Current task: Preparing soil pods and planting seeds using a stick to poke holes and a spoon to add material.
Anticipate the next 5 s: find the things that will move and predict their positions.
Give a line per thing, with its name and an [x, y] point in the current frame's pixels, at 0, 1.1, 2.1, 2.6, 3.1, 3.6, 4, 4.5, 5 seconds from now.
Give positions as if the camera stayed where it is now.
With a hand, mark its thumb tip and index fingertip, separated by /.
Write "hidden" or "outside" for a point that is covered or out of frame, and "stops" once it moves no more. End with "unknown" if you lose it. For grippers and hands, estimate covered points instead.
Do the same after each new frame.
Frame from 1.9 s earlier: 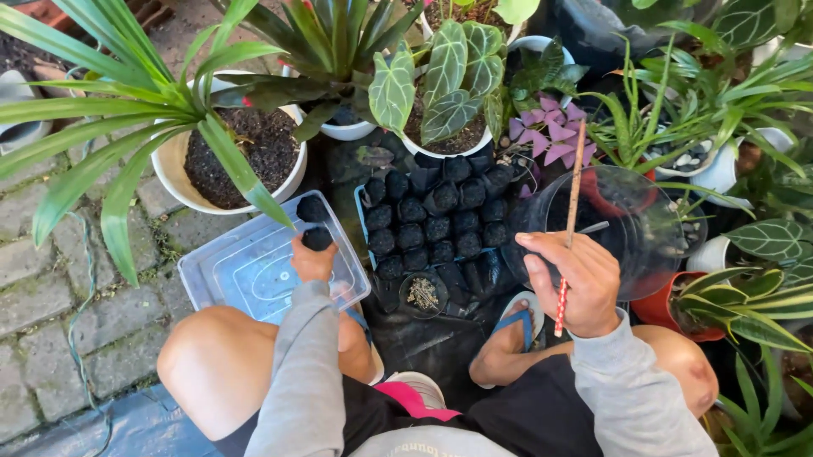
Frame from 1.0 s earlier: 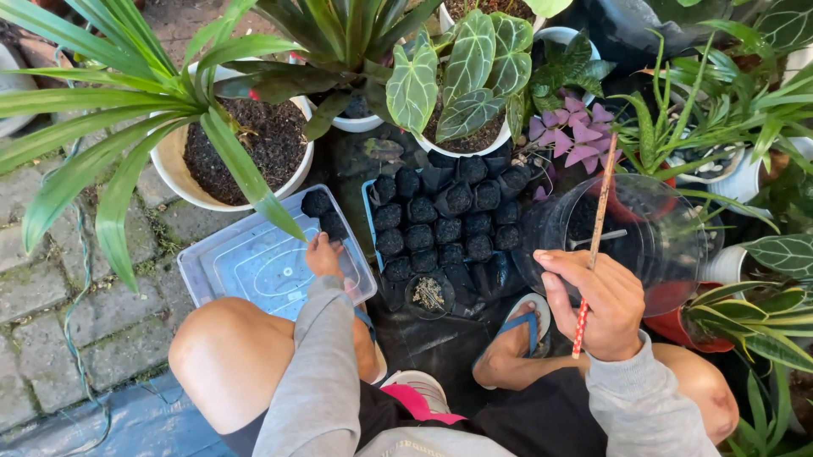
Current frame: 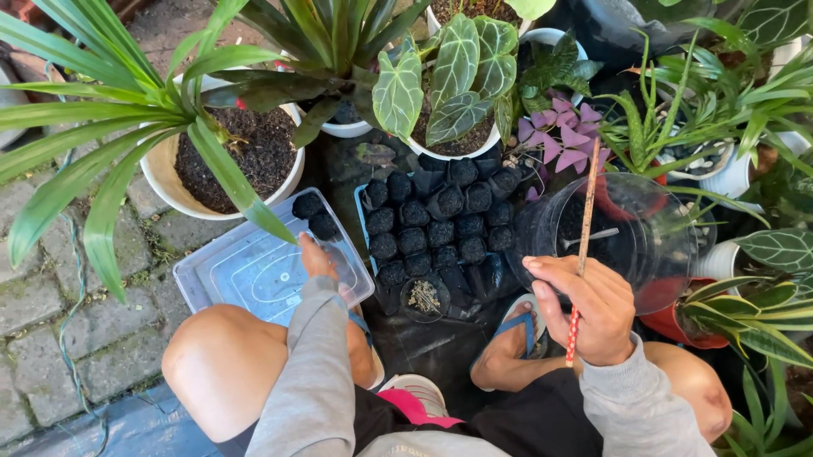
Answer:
small black soil pod: [412, 240] [412, 240] [412, 240] [454, 204] [512, 214] [513, 237] [509, 241] [519, 237] [525, 243]
wooden stick with red patterned end: [583, 251] [589, 244] [656, 254] [670, 247] [671, 185] [556, 203] [533, 210] [537, 211] [545, 207]
left hand: [302, 232]/[311, 241] [277, 212]/[297, 214] [453, 225]/[430, 198] [457, 216]/[430, 192] [519, 247]/[497, 164] [517, 255]/[509, 197] [502, 264]/[509, 208] [502, 263]/[512, 195] [505, 265]/[512, 203]
right hand: [536, 280]/[527, 271] [543, 266]/[535, 260] [653, 277]/[617, 230] [651, 255]/[627, 233] [642, 187]/[614, 174] [510, 224]/[522, 173] [487, 242]/[503, 180] [492, 221]/[504, 177] [504, 214]/[510, 177]

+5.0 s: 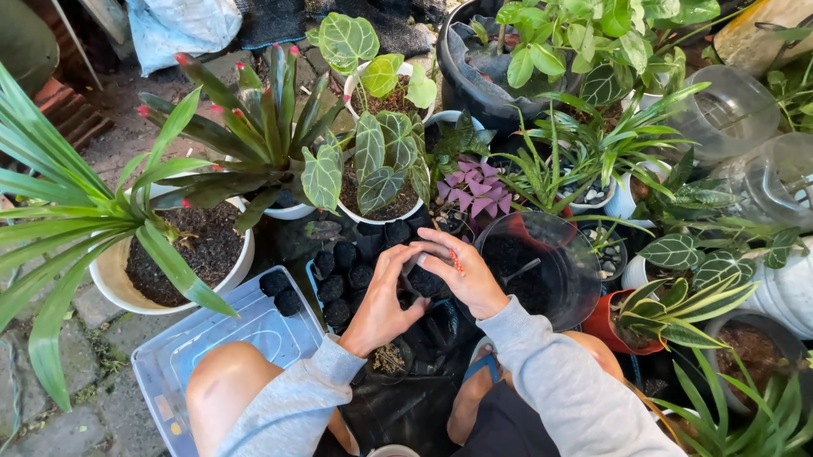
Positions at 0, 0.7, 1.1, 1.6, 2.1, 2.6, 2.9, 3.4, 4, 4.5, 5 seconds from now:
small black soil pod: [426, 277] [427, 273] [433, 276] [430, 277] [430, 271] [427, 273] [427, 276] [411, 267] [440, 255] stops
wooden stick with red patterned end: [448, 248] [449, 255] [453, 254] [454, 256] [452, 256] [493, 250] [521, 246] [572, 238] [567, 265] [556, 259] [555, 250]
metal spoon: [522, 270] [522, 270] [522, 270] [522, 270] [522, 270] [522, 270] [522, 270] [522, 270] [511, 280] [511, 267] [505, 251]
left hand: [426, 301]/[420, 248] [431, 301]/[417, 245] [428, 302]/[418, 246] [435, 302]/[417, 261] [435, 300]/[410, 258] [431, 303]/[415, 254] [435, 305]/[417, 251] [426, 291]/[408, 245] [444, 288]/[427, 240] stops
right hand: [417, 259]/[417, 228] [414, 263]/[419, 236] [419, 264]/[419, 236] [418, 264]/[418, 238] [420, 261]/[422, 236] [425, 257]/[421, 237] [424, 258]/[419, 239] [556, 207]/[540, 181] [527, 266]/[528, 272] [511, 264]/[504, 260] [506, 242]/[512, 243]

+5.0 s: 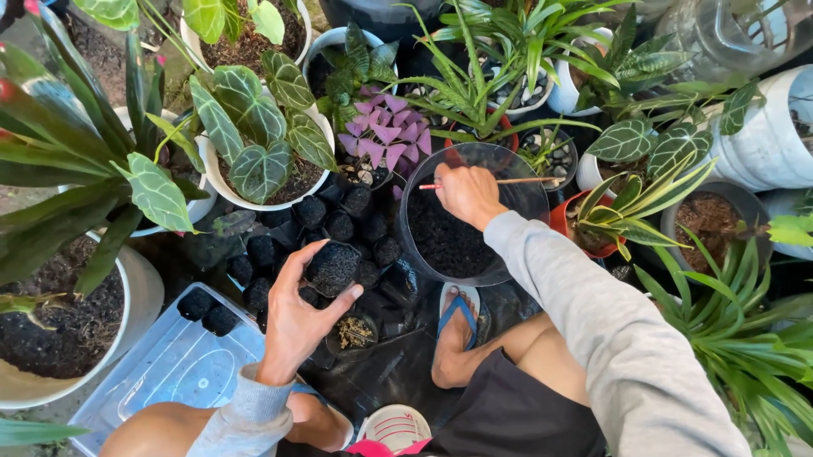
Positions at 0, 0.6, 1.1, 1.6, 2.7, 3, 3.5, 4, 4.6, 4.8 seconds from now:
small black soil pod: [333, 269] [328, 263] [335, 272] [368, 263] [441, 218] [439, 218] [432, 226] [417, 231] [383, 253] [358, 271]
wooden stick with red patterned end: [493, 182] [478, 193] [504, 147] [553, 146] [568, 209] [598, 198] [548, 249] [525, 207] [477, 220] [436, 244]
metal spoon: [438, 198] [429, 202] [469, 172] [498, 171] [498, 198] [515, 189] [504, 256] [502, 242] [483, 254] [474, 260]
left hand: [359, 290]/[325, 240] [351, 285]/[319, 235] [368, 291]/[327, 240] [388, 286]/[358, 237] [463, 250]/[434, 198] [456, 250]/[430, 198] [447, 255]/[422, 202] [436, 255]/[408, 204] [409, 279]/[376, 225] [387, 293]/[354, 236]
right hand: [436, 186]/[445, 185] [436, 188]/[431, 195] [485, 153]/[475, 161] [535, 151]/[518, 155] [545, 198]/[527, 195] [576, 187]/[556, 183] [535, 252]/[527, 251] [481, 214]/[486, 214] [447, 223]/[440, 225] [409, 248]/[392, 229]

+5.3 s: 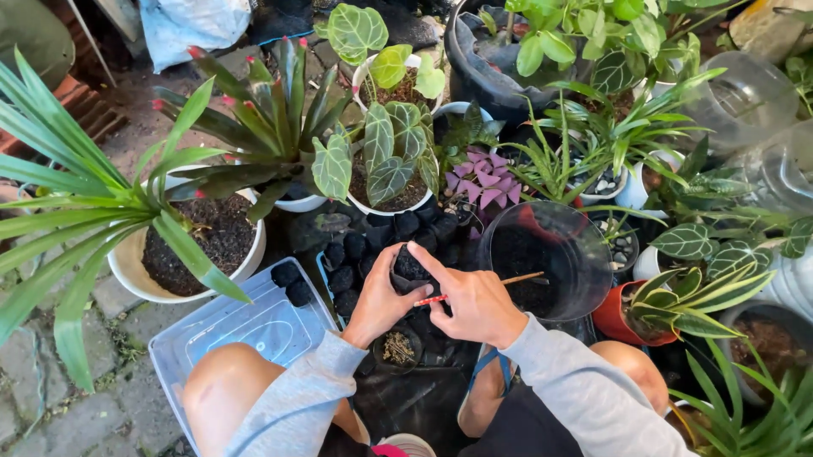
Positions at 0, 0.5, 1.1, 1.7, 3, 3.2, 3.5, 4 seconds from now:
wooden stick with red patterned end: [483, 287] [476, 280] [479, 284] [487, 275] [496, 275] [490, 279] [482, 280] [488, 275]
left hand: [430, 289]/[409, 243] [422, 284]/[403, 240] [426, 286]/[407, 244] [433, 286]/[417, 255] [435, 297]/[427, 251] [432, 298]/[425, 250] [428, 298]/[418, 250] [423, 280]/[402, 222]
right hand: [437, 305]/[414, 245] [435, 302]/[406, 248] [437, 306]/[408, 263] [440, 294]/[414, 253] [458, 290]/[427, 261] [455, 293]/[422, 265] [443, 293]/[412, 271] [446, 282]/[423, 261]

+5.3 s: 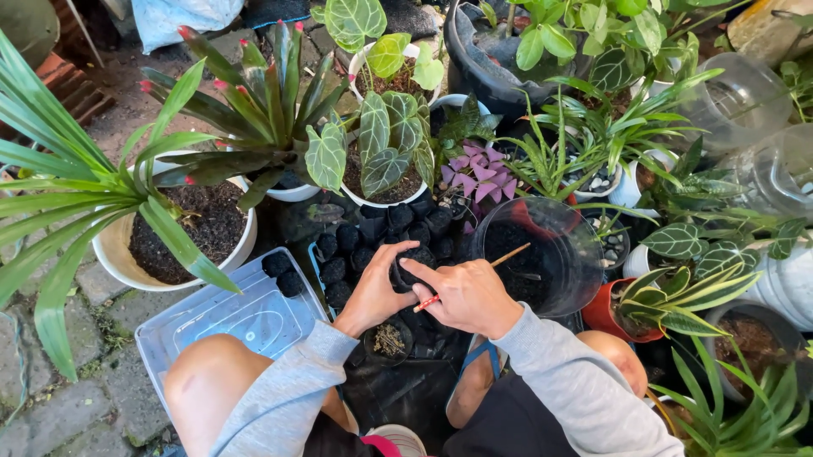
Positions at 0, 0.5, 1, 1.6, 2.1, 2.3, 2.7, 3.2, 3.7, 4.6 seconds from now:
right hand: [419, 288]/[405, 266] [421, 281]/[411, 260] [416, 297]/[407, 271] [412, 288]/[410, 252] [409, 300]/[401, 265] [413, 297]/[408, 263] [415, 293]/[413, 258] [416, 289]/[411, 255] [412, 296]/[410, 262] [417, 291]/[414, 254]

